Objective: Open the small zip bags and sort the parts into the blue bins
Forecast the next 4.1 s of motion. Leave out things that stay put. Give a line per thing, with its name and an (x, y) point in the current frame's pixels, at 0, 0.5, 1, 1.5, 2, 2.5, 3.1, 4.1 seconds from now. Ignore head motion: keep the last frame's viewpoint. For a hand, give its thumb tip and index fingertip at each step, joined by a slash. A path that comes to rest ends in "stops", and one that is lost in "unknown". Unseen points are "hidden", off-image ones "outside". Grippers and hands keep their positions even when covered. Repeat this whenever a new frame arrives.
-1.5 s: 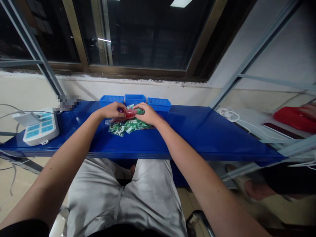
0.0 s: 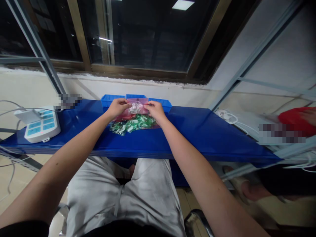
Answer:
pink zip bag: (137, 106) (138, 103) (137, 105) (113, 93) (114, 96) hidden hidden hidden
pink zip bag: hidden (124, 115) (124, 115) (124, 115) (124, 115) (124, 115) (124, 114) (140, 106)
left hand: (132, 105)/(129, 106) (131, 100)/(129, 105) (132, 107)/(130, 104) (110, 94)/(108, 90) (110, 96)/(112, 94) (118, 99)/(120, 97) (120, 114)/(121, 114) (135, 109)/(132, 106)
right hand: (144, 106)/(145, 106) (144, 98)/(145, 103) (143, 108)/(142, 105) stops

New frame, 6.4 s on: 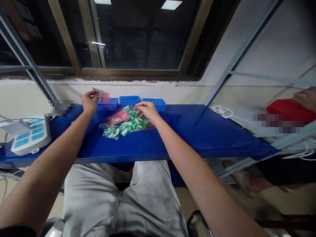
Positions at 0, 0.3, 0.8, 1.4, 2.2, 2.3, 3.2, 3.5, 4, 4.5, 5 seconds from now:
pink zip bag: (102, 96) (109, 101) (104, 103) stops
pink zip bag: (118, 118) (118, 118) (118, 118) (121, 117) (130, 106) (132, 107) (132, 109) (132, 109) (134, 111) (135, 110) (133, 109)
left hand: (97, 98)/(96, 93) (102, 99)/(103, 98) (109, 100)/(108, 100) (121, 124)/(123, 117) (128, 111)/(128, 103) (128, 109)/(127, 104) (129, 108)/(125, 112) (129, 109)/(126, 111) (127, 108)/(125, 109) (131, 110)/(126, 112) (127, 111)/(126, 110)
right hand: (137, 106)/(135, 107) (136, 107)/(135, 108) (135, 108)/(134, 109) (137, 110)/(136, 109) (134, 108)/(135, 108) (136, 106)/(137, 107) (138, 107)/(139, 106) (137, 104)/(139, 104) (138, 106)/(139, 106) (141, 100)/(140, 103) (139, 108)/(138, 106)

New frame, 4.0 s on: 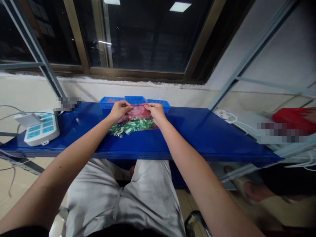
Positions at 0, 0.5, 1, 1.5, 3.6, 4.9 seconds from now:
pink zip bag: (139, 111) (140, 110) (138, 108) (137, 106) (119, 101) (114, 100)
left hand: (133, 107)/(131, 108) (136, 110)/(132, 111) (132, 110)/(131, 109) (129, 104)/(131, 106) (119, 103)/(121, 100) (134, 107)/(133, 108)
right hand: (143, 106)/(144, 106) (146, 100)/(145, 103) (144, 108)/(143, 106) (145, 102)/(144, 105) (141, 107)/(140, 105) (141, 109)/(141, 110)

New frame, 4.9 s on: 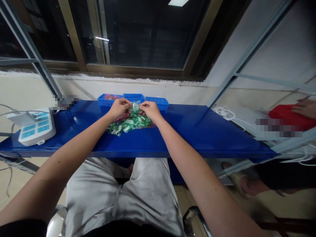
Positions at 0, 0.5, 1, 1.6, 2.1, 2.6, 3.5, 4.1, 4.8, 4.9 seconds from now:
small clear bag of green parts: (135, 107) (136, 108) (136, 108) (136, 105) (152, 99) hidden hidden hidden hidden hidden
right hand: (139, 107)/(139, 108) (140, 108)/(139, 109) (141, 103)/(139, 106) (139, 108)/(139, 106) (151, 103)/(151, 98) (149, 105)/(146, 104) (139, 107)/(141, 106) (139, 106)/(141, 108) (138, 108)/(140, 106) (139, 109)/(140, 105)

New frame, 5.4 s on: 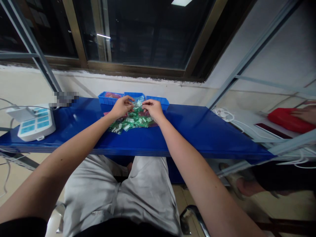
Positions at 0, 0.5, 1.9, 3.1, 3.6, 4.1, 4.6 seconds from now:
left hand: (134, 107)/(134, 102) (134, 112)/(138, 109) (132, 105)/(132, 104) (134, 105)/(132, 104) (133, 105)/(134, 103) (133, 112)/(137, 107) unknown
right hand: (143, 106)/(143, 104) (153, 102)/(155, 98) (140, 105)/(141, 107) (139, 107)/(140, 104) (142, 105)/(141, 104) (155, 101)/(155, 98) (149, 103)/(148, 102)

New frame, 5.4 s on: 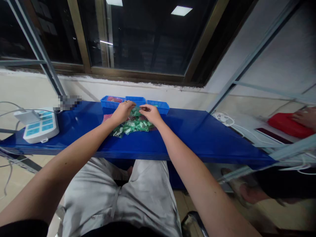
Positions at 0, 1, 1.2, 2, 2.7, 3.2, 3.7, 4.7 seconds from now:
small clear bag of green parts: (136, 111) (138, 110) (139, 109) (137, 110) (148, 107) (155, 105) stops
left hand: (133, 106)/(136, 106) (134, 107)/(134, 107) (135, 107)/(135, 108) (135, 110)/(135, 107) (134, 117)/(140, 110) (134, 118)/(138, 116) (133, 112)/(135, 112) (136, 109)/(136, 110)
right hand: (139, 111)/(139, 108) (141, 109)/(142, 110) (143, 105)/(143, 108) (142, 112)/(140, 109) (153, 106)/(153, 100) (143, 113)/(140, 112) (140, 113)/(138, 110) (140, 106)/(141, 110)

